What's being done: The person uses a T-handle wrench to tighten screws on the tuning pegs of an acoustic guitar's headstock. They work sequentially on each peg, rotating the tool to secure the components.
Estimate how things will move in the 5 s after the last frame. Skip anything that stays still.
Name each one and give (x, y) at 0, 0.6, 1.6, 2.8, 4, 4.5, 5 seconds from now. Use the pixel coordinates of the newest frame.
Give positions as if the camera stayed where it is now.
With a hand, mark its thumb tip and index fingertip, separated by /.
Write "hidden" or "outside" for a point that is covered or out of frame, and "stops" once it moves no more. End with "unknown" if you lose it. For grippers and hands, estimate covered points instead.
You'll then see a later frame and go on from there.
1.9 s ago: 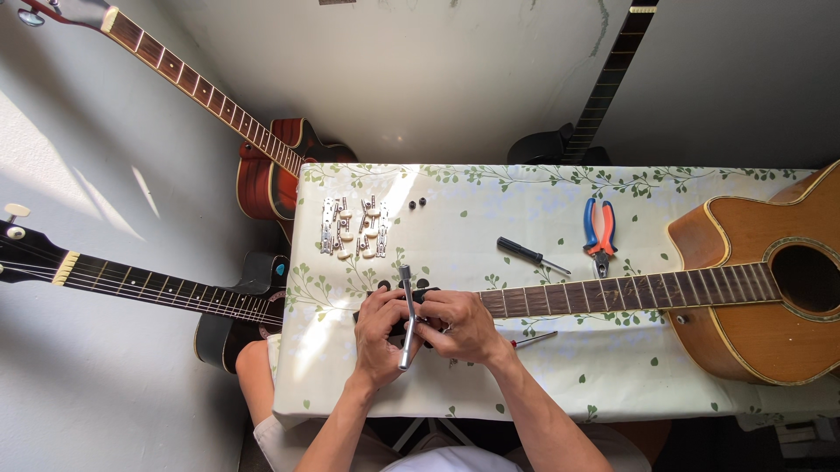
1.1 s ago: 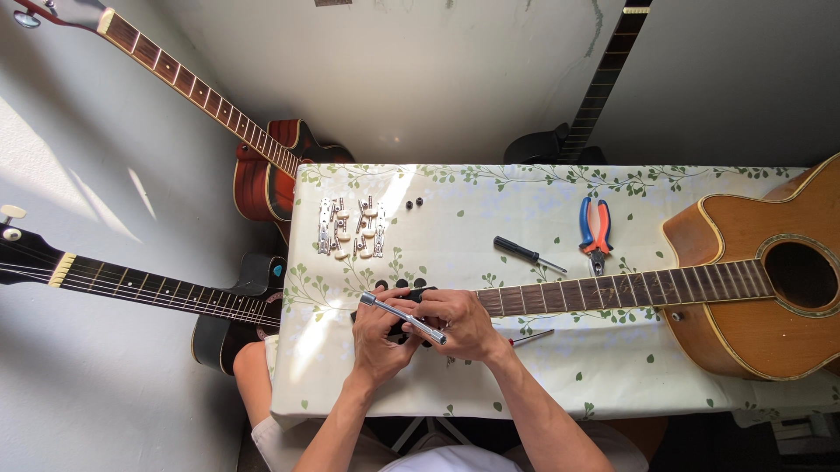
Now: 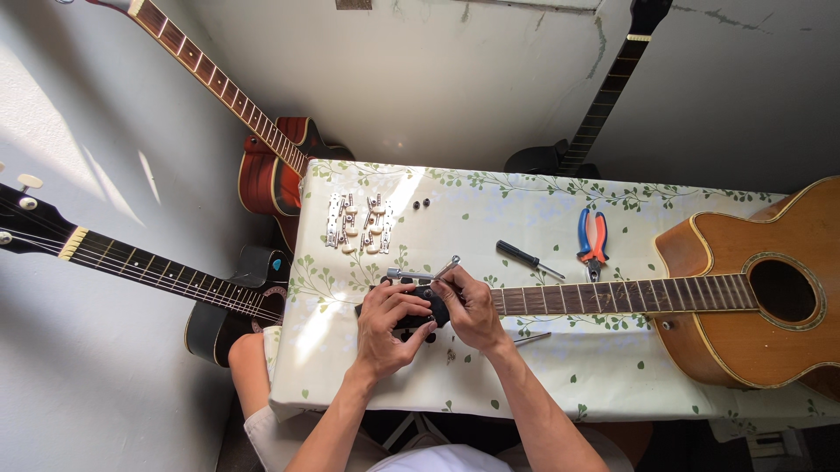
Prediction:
chrome three-way socket wrench: (434, 279) (471, 266) (480, 271) stops
small black tuner bushing: hidden hidden hidden hidden hidden (423, 307) (413, 260)
left hand: (437, 322)/(431, 314) (433, 323)/(429, 318) (435, 323)/(430, 320) (430, 323)/(430, 316) (432, 323)/(426, 316) (422, 314)/(426, 305) (416, 262)/(413, 257)
right hand: (436, 282)/(435, 294) (474, 269)/(467, 277) (478, 273)/(482, 287) stops

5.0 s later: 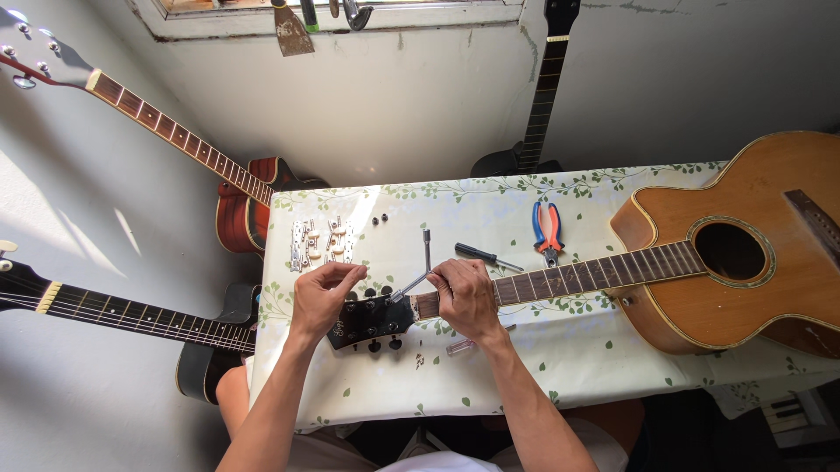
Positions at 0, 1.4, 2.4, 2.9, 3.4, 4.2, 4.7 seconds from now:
chrome three-way socket wrench: (428, 271) (452, 258) (395, 270) (323, 288) (309, 295) (318, 288) (317, 289)
small black tuner bushing: (364, 270) (368, 220) stops
left hand: (366, 271)/(364, 268) (355, 286)/(357, 279) (341, 304)/(331, 294) (333, 307)/(332, 289) (324, 306)/(330, 294) (335, 308)/(342, 299) (340, 305)/(344, 308)
right hand: (428, 275)/(435, 283) (451, 264)/(447, 271) (387, 275)/(384, 260) (323, 294)/(312, 278) (316, 299)/(305, 298) (326, 300)/(336, 299) (321, 298)/(337, 302)

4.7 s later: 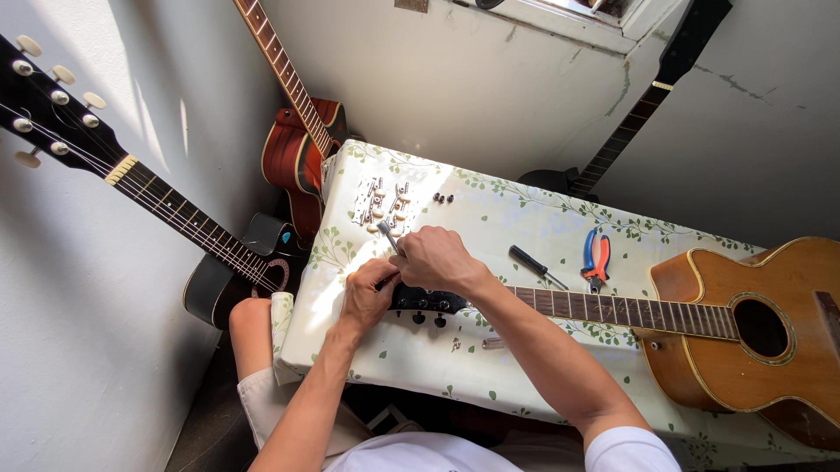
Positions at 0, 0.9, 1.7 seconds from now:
right hand: (400, 260)/(414, 269) (409, 270)/(417, 288) (410, 266)/(412, 277)

